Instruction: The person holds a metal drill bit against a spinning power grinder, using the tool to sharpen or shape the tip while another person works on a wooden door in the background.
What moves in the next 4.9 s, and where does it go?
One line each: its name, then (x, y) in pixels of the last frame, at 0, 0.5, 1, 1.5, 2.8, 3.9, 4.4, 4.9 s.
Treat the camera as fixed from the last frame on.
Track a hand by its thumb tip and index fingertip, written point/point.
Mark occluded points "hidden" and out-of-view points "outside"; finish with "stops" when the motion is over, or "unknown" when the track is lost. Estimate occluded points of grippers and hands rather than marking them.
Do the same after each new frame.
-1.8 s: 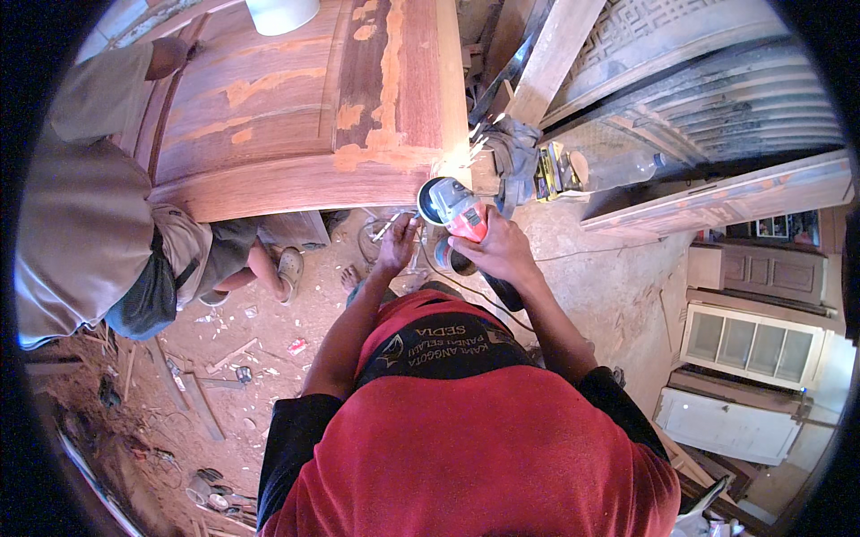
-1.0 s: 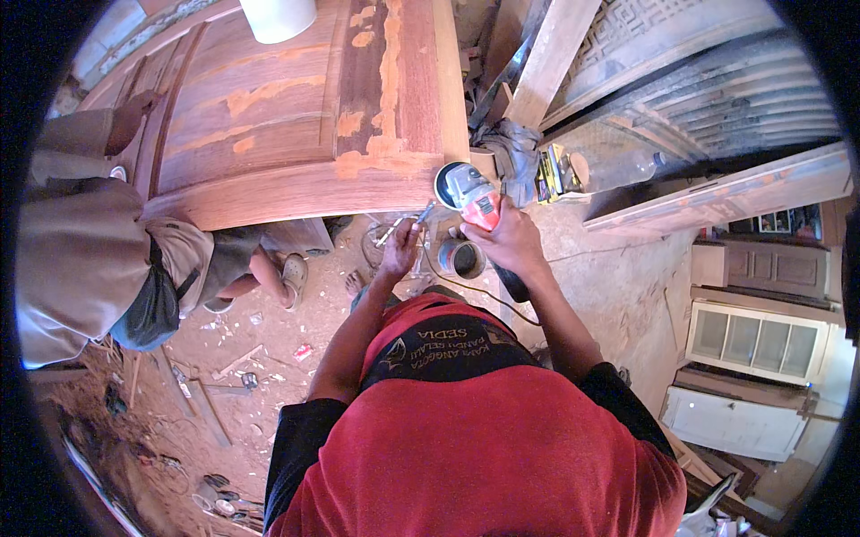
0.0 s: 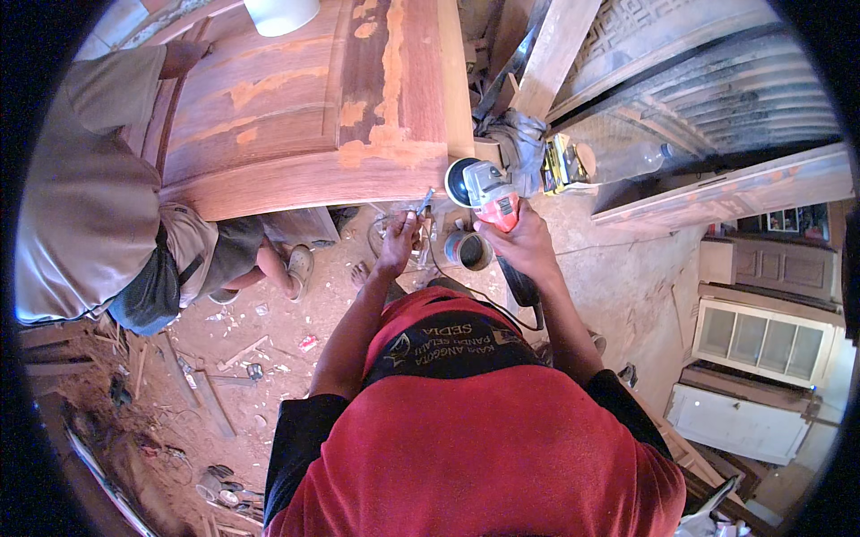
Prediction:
red and black angle grinder: (501, 213) (492, 213) (486, 215) (483, 215) (478, 214) (474, 213) (472, 217) (480, 205)
right hand: (478, 225)/(507, 208) (471, 228)/(500, 208) (465, 232)/(496, 209) (462, 234)/(491, 210) (460, 233)/(490, 205) (458, 232)/(490, 205) (457, 237)/(488, 208) (460, 224)/(494, 197)

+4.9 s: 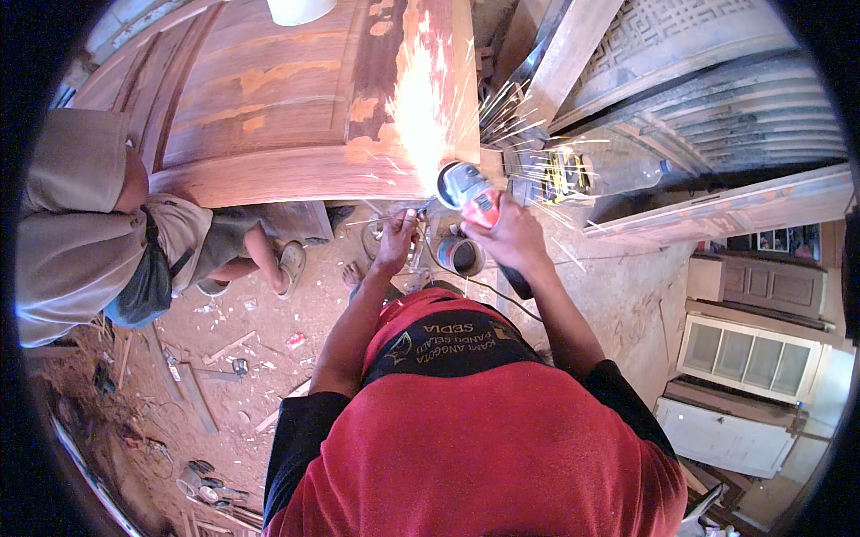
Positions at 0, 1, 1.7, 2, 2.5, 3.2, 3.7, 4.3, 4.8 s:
red and black angle grinder: (484, 209) (482, 219) (527, 214) (537, 226) (551, 239) stops
metal drill bit: (422, 208) (419, 210) (423, 205) (418, 203) (436, 208) (455, 219) (453, 221) (461, 233) (461, 227)
left hand: (413, 212)/(424, 221) (412, 212)/(422, 221) (414, 216)/(414, 223) (411, 217)/(410, 226) (416, 230)/(442, 239) (434, 244)/(458, 254) (435, 247)/(450, 254) (447, 259)/(445, 249) (448, 251)/(445, 241)
right hand: (464, 227)/(498, 202) (464, 236)/(493, 212) (508, 223)/(523, 212) (519, 233)/(532, 224) (537, 242)/(545, 236) (541, 243)/(550, 240) stops

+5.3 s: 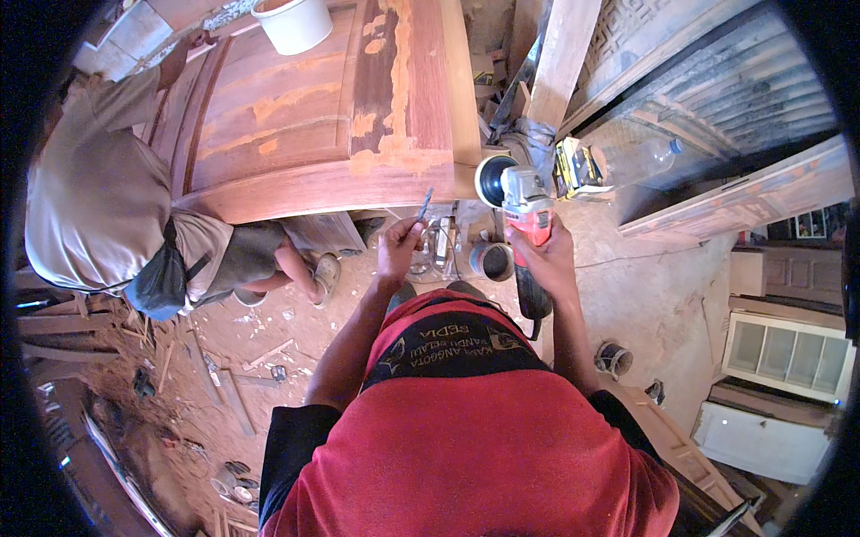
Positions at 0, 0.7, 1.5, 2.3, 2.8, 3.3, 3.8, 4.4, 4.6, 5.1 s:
red and black angle grinder: (529, 222) (483, 209) (471, 216) (468, 221) (479, 213) (475, 215) (469, 218) (472, 214) (481, 205) (492, 196)
right hand: (511, 230)/(526, 216) (463, 225)/(485, 207) (450, 232)/(485, 207) (449, 237)/(481, 213) (457, 228)/(489, 207) (453, 231)/(487, 207) (450, 234)/(485, 208) (451, 230)/(484, 210) (458, 223)/(489, 202) (468, 211)/(497, 191)

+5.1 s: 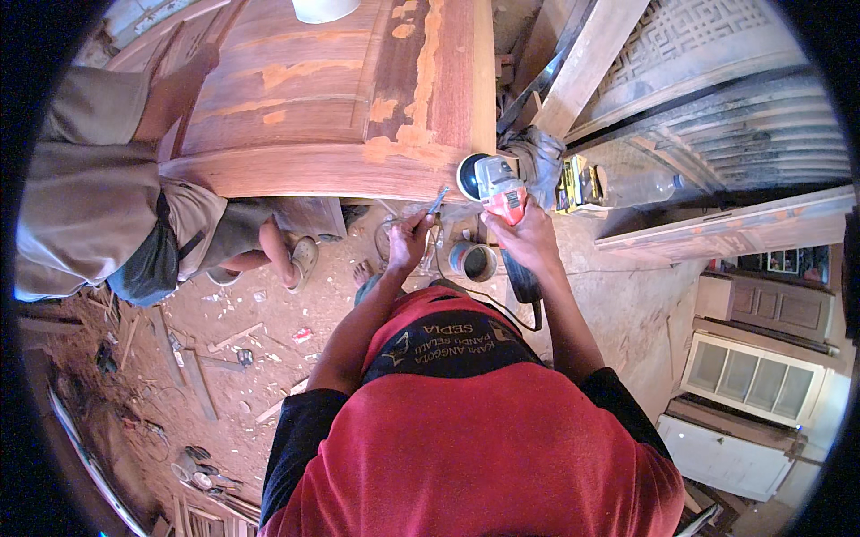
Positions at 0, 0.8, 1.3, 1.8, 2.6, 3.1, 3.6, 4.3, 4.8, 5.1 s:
red and black angle grinder: (508, 204) (484, 220) (486, 216) (531, 198) (524, 216) (522, 217) (514, 215) (488, 215) (478, 220) (477, 222)
right hand: (485, 216)/(510, 199) (464, 235)/(494, 214) (466, 231)/(494, 212) (511, 206)/(528, 198) (506, 223)/(522, 214) (504, 224)/(519, 214) (492, 225)/(506, 213) (466, 228)/(493, 212) (458, 236)/(488, 216) (458, 238)/(487, 218)

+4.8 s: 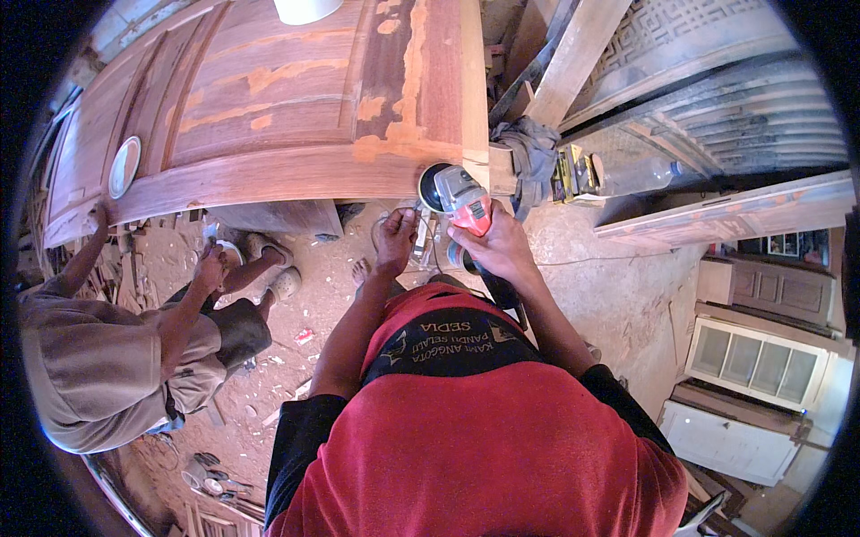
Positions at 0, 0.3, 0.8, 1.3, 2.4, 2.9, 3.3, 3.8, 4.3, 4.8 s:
red and black angle grinder: (473, 216) (472, 218) (474, 217) (470, 216) (479, 202) (476, 216) (474, 213) (474, 213) (472, 212) (520, 194)
right hand: (453, 233)/(483, 212) (453, 235)/(482, 213) (452, 232)/(480, 211) (455, 232)/(485, 212) (458, 221)/(488, 201) (456, 233)/(489, 212) (454, 233)/(486, 202) (458, 232)/(488, 210) (456, 232)/(482, 211) (500, 201)/(512, 187)

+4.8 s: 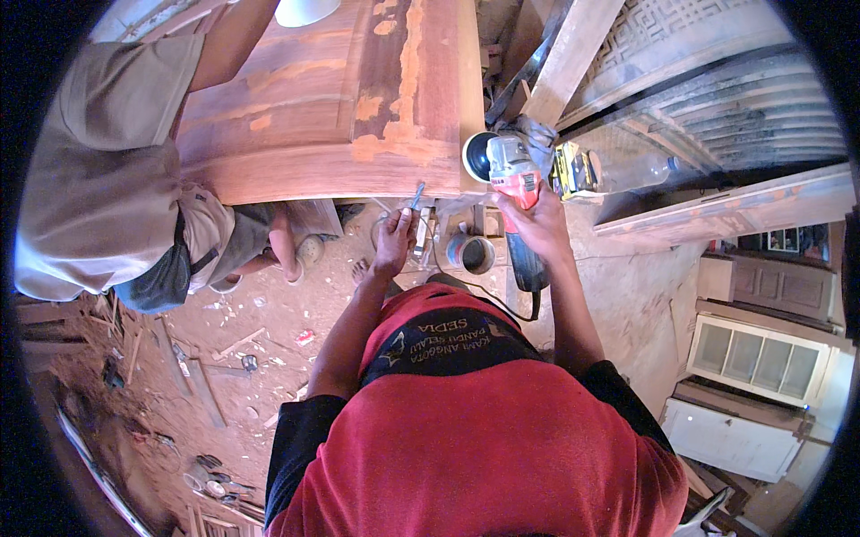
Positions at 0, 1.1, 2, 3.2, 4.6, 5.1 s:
red and black angle grinder: (517, 189) (495, 206) (532, 206) (549, 224) (546, 221) (543, 218)
metal drill bit: (415, 199) (410, 197) (394, 185) (458, 229) (419, 208) (411, 181)
left hand: (408, 210)/(416, 221) (405, 208)/(409, 218) (384, 209)/(396, 206) (443, 245)/(438, 235) (394, 227)/(432, 234) (407, 201)/(419, 200)
right hand: (497, 197)/(509, 183) (474, 218)/(485, 205) (518, 206)/(523, 197) (537, 223)/(542, 214) (532, 220)/(539, 212) (530, 218)/(537, 207)

